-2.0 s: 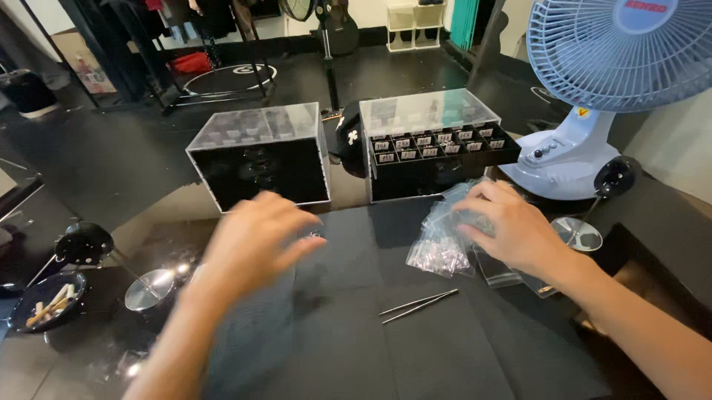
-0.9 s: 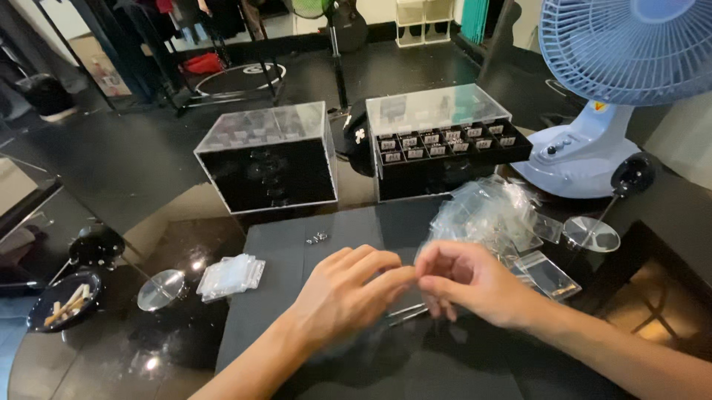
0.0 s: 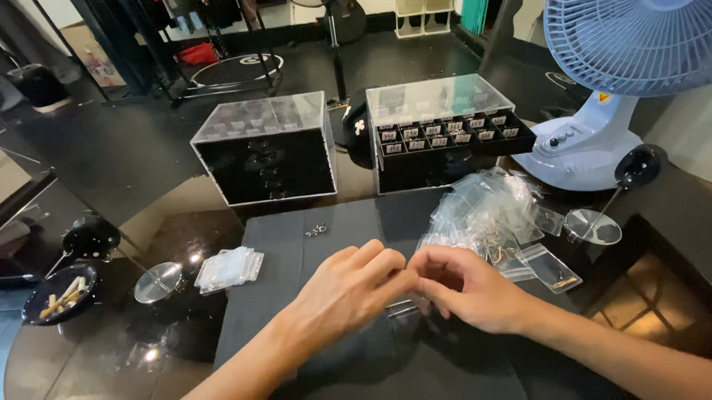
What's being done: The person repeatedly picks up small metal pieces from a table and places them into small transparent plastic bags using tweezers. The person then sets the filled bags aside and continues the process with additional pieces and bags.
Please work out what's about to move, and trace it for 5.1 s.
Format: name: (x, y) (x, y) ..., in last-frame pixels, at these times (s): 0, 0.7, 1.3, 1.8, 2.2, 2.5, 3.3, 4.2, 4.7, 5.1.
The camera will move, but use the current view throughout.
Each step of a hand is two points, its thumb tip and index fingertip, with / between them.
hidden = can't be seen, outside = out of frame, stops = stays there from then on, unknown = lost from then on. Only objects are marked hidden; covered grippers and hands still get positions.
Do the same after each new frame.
metal tweezers: (405, 308) (405, 308) (423, 301) (422, 249) (413, 269) (412, 275) (421, 257) (330, 227) (329, 238) (333, 236)
small clear plastic bag: (414, 291) (398, 273) (375, 257) (372, 256) (387, 274) (390, 278) (375, 263) (287, 202) stops
left hand: (397, 271)/(404, 279) (415, 282)/(405, 253) (388, 266)/(390, 238) (385, 269)/(385, 234) (395, 281)/(399, 251) (398, 282)/(404, 258) (387, 274)/(389, 240) (300, 210)/(289, 180) stops
right hand: (407, 282)/(411, 292) (418, 265)/(424, 269) (437, 293)/(448, 293) (453, 253)/(449, 254) (432, 261)/(426, 264) (430, 266)/(423, 272) (442, 255)/(443, 257) (355, 230)/(357, 223) (352, 241)/(352, 236) (353, 243)/(351, 234)

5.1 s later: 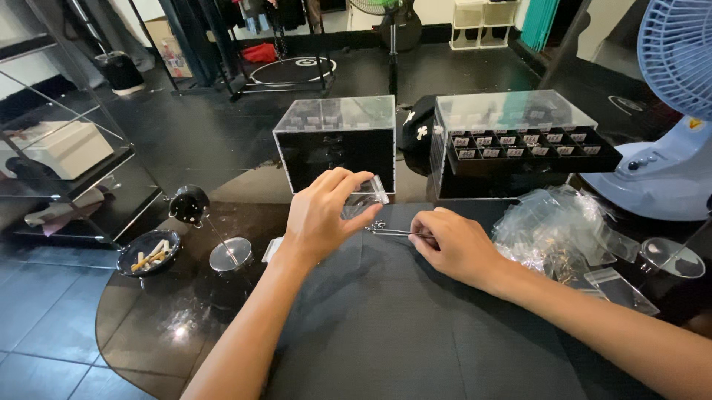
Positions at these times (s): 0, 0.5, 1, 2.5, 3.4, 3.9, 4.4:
metal tweezers: (400, 233) (474, 281) (542, 287) stops
small clear plastic bag: (365, 197) (296, 230) hidden hidden hidden hidden hidden
small clear plastic bag: hidden hidden hidden (490, 277) (492, 314) (493, 312) (493, 302)
left hand: (377, 207)/(371, 178) (313, 245)/(314, 231) (367, 225)/(379, 210) (490, 285)/(490, 288) (489, 297)/(494, 295) (488, 290)/(485, 298) (516, 316)/(491, 289)
right hand: (418, 243)/(416, 234) (482, 281)/(488, 284) (542, 244)/(543, 246) (499, 287)/(496, 293) (501, 303)/(504, 325) (497, 307)/(511, 326) (489, 300)/(497, 308)

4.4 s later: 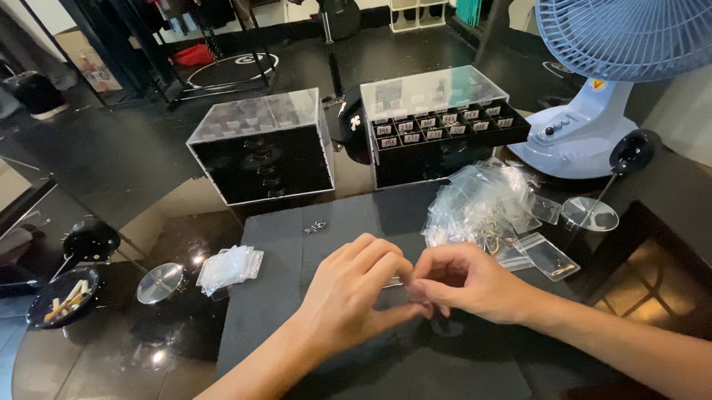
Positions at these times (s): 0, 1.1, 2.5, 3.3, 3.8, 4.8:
metal tweezers: (396, 284) (411, 257) (405, 269) (398, 239) (318, 221) (405, 291)
small clear plastic bag: (412, 291) (366, 265) (386, 282) (332, 241) (265, 200) (224, 262)
small metal piece: hidden hidden hidden (379, 240) (309, 224) hidden
left hand: (430, 302)/(404, 280) (385, 278)/(384, 242) (401, 283)/(401, 261) (349, 257)/(345, 221) (285, 210)/(272, 179) (228, 286)/(230, 247)
right hand: (410, 288)/(419, 295) (433, 256)/(431, 255) (416, 280)/(413, 274) (434, 237)/(432, 232) (350, 219)/(352, 213) (429, 248)/(427, 245)

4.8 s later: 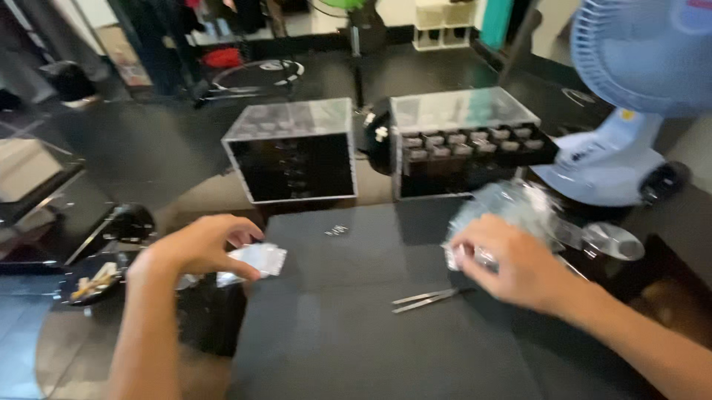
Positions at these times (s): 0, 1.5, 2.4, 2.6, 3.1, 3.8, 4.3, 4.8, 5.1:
metal tweezers: (426, 299) (426, 299) (426, 299) (426, 299) (426, 299) (447, 252) (438, 272) (434, 277) (433, 247)
small clear plastic bag: hidden (466, 254) (445, 284) (433, 281) (423, 276) (391, 253) (405, 273) (414, 274) (382, 254)
small metal piece: hidden hidden hidden hidden hidden hidden (404, 276) (402, 258) (401, 249)
left hand: (256, 278)/(259, 241) (431, 269)/(431, 244) (417, 274)/(438, 274) (449, 287)/(429, 277) (440, 279)/(440, 254) (401, 263)/(407, 232) (417, 281)/(425, 254) (418, 282)/(426, 257) (396, 263)/(402, 233)
right hand: (456, 258)/(454, 255) (465, 247)/(466, 251) (439, 277)/(451, 278) (436, 280)/(437, 271) (442, 268)/(443, 272) (466, 256)/(461, 256) (446, 274)/(442, 275) (444, 275)/(438, 274) (457, 251)/(456, 249)

